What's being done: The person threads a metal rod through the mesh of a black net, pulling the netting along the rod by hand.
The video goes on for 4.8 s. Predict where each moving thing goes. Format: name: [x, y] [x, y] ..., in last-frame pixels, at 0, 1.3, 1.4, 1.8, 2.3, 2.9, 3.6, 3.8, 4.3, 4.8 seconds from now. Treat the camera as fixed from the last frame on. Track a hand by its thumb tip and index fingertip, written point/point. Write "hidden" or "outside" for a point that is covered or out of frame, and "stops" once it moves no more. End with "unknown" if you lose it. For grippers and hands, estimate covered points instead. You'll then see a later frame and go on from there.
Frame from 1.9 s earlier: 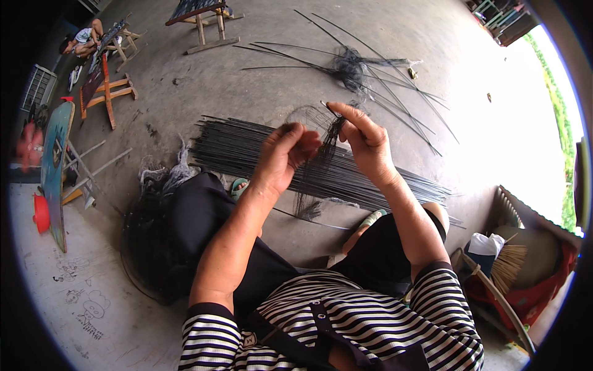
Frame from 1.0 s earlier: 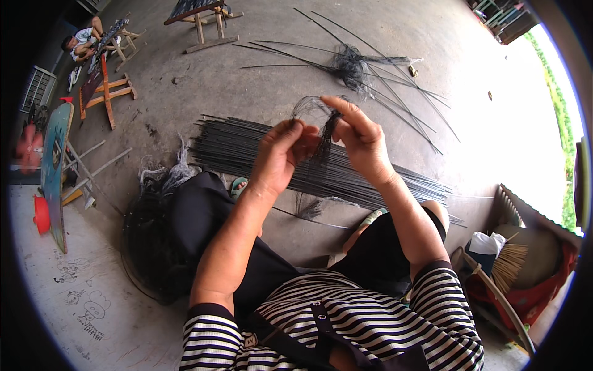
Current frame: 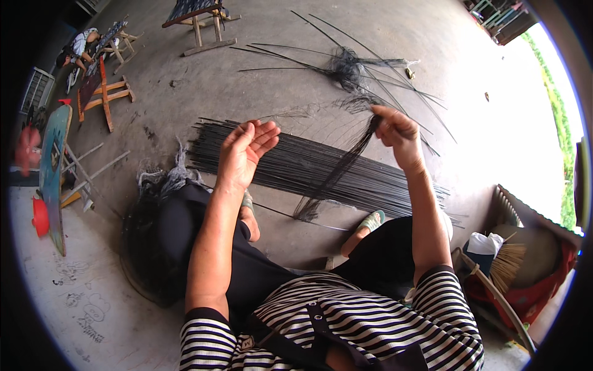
black mesh net: [347, 160] [321, 152] [317, 152] [316, 155] [308, 164] [322, 175] [349, 186] [339, 173] [313, 206] [305, 207]
thin black metal rod: [430, 163] [402, 172] [398, 171] [398, 170] [391, 165] [233, 149] [267, 143] [268, 152] [325, 213] [325, 213]
left hand: [239, 121]/[253, 119] [284, 129]/[290, 127] [275, 124]/[281, 122] [283, 127]/[289, 126] [284, 127]/[291, 125] [55, 127]/[81, 93] [251, 130]/[286, 125] [294, 168]/[309, 163] [323, 229]/[318, 232] [301, 193]/[309, 191]
right hand: [372, 120]/[363, 105] [330, 129]/[321, 108] [326, 134]/[313, 116] [324, 132]/[311, 108] [318, 135]/[311, 124] [339, 166]/[336, 150] [370, 166]/[362, 160] [381, 165]/[380, 158] [327, 185]/[327, 182] [317, 192]/[316, 194]

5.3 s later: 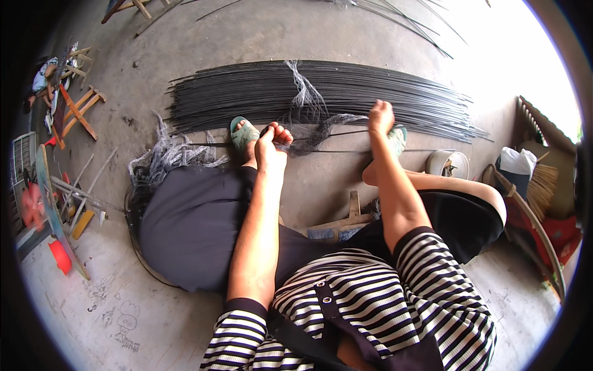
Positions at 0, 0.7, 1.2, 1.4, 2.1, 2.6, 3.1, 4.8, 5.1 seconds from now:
black mesh net: [310, 137] [314, 138] [312, 147] [305, 155] [315, 158] [306, 139] [306, 142] stops
thin black metal rod: hidden hidden hidden hidden [353, 89] [432, 111] [410, 112] [404, 117] [400, 115]
left hand: [268, 123]/[273, 121] [266, 122]/[272, 120] [287, 126]/[296, 130] [284, 127]/[295, 129] [334, 188]/[339, 200] [301, 134]/[325, 131] [288, 121]/[315, 120] [289, 121]/[313, 123] [289, 122]/[312, 125]
right hand: [358, 93]/[359, 101] [341, 129]/[343, 128] [313, 121]/[314, 129] [292, 117]/[298, 125] [348, 87]/[348, 85] [362, 118]/[361, 114] [342, 126]/[339, 119] [334, 126]/[328, 122] [333, 129]/[317, 121]

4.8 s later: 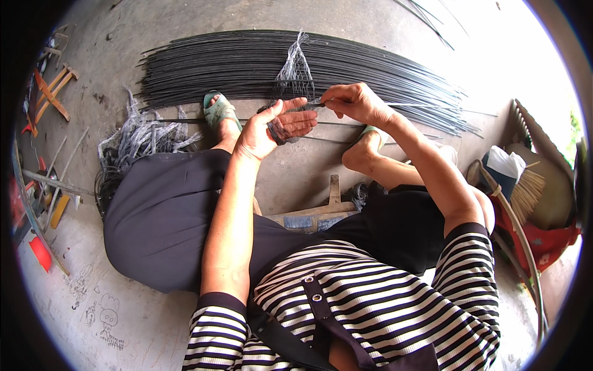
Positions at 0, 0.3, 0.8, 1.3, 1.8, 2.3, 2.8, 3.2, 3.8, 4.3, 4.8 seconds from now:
thin black metal rod: [398, 104] [395, 101] [389, 102] [394, 102] [391, 102] [394, 100] [391, 108] [392, 99] [390, 99] [385, 98] [384, 95]
left hand: [269, 98]/[296, 100] [269, 99]/[295, 102] [275, 100]/[301, 105] [272, 99]/[298, 100] [270, 100]/[297, 100] [274, 100]/[300, 101] [281, 102]/[306, 106] [274, 99]/[297, 101] stops
right hand: [319, 105]/[312, 101] [318, 108]/[300, 99] [315, 109]/[296, 100] [318, 104]/[307, 92] [316, 109]/[301, 101] [315, 106]/[307, 101] [308, 109]/[297, 104] [315, 102]/[308, 98] [310, 103]/[308, 101] [307, 108]/[299, 102] [306, 108]/[296, 102]

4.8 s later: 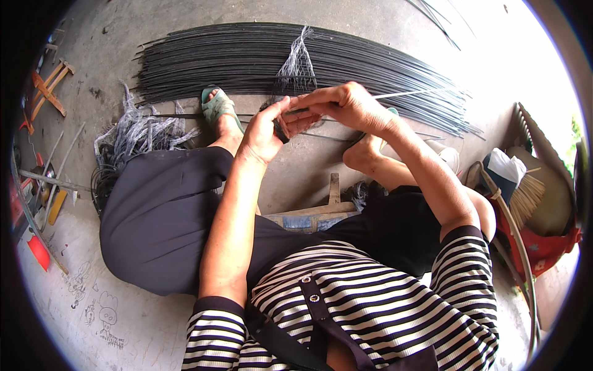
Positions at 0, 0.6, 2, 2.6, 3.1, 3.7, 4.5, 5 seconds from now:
right hand: [308, 106]/[298, 99] [312, 95]/[310, 92] [310, 97]/[309, 94] [298, 112]/[289, 106] [302, 104]/[298, 97] [300, 108]/[292, 98] [310, 94]/[309, 90] [308, 94]/[300, 90]

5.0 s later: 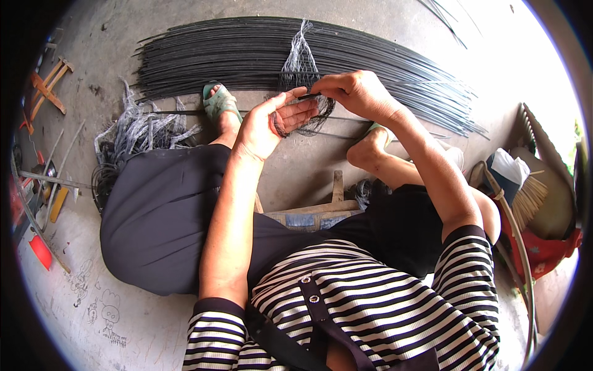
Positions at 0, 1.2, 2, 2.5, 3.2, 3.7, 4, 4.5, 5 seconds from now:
black mesh net: [304, 117] [312, 112] [309, 115] [311, 114] [304, 121] [307, 122] [317, 119] [316, 118] [308, 123]
thin black metal rod: [395, 85] [415, 96] [399, 94] [397, 89] [385, 94] [386, 96] [397, 88] [396, 88] [391, 106]
left hand: [272, 92]/[297, 91] [200, 94]/[214, 107] [271, 93]/[302, 95] [268, 96]/[298, 94] [271, 94]/[300, 95] [274, 95]/[302, 97] [274, 97]/[300, 97] [273, 96]/[302, 96] [269, 94]/[286, 104]
right hand: [312, 91]/[304, 87] [339, 90]/[338, 89] [315, 98]/[307, 91] [317, 92]/[311, 88] [303, 106]/[292, 97] [300, 108]/[289, 103] [319, 93]/[316, 89] [318, 96]/[311, 91] [300, 113]/[288, 109]

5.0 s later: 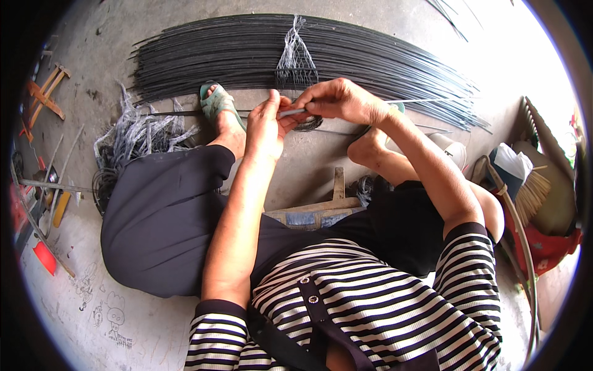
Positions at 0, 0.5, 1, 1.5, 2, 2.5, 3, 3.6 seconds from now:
black mesh net: [307, 121] [300, 116] [303, 115] [312, 118] [297, 111] [291, 101] [283, 113] [274, 123]
thin black metal rod: [391, 101] [389, 97] [389, 94] [390, 97] [386, 97] [303, 85] [220, 107] [300, 126]
left hand: [266, 92]/[284, 101] [239, 87]/[260, 110] [249, 93]/[267, 108] [273, 97]/[299, 96] [262, 91]/[281, 91] [202, 91]/[217, 86] [236, 86]/[262, 93] [214, 100]/[213, 88]
right hand: [298, 111]/[285, 107] [303, 109]/[292, 104] [306, 105]/[298, 101] [311, 99]/[303, 94] [295, 98]/[287, 71] [317, 93]/[318, 89] [310, 110]/[309, 97] [316, 104]/[318, 102]

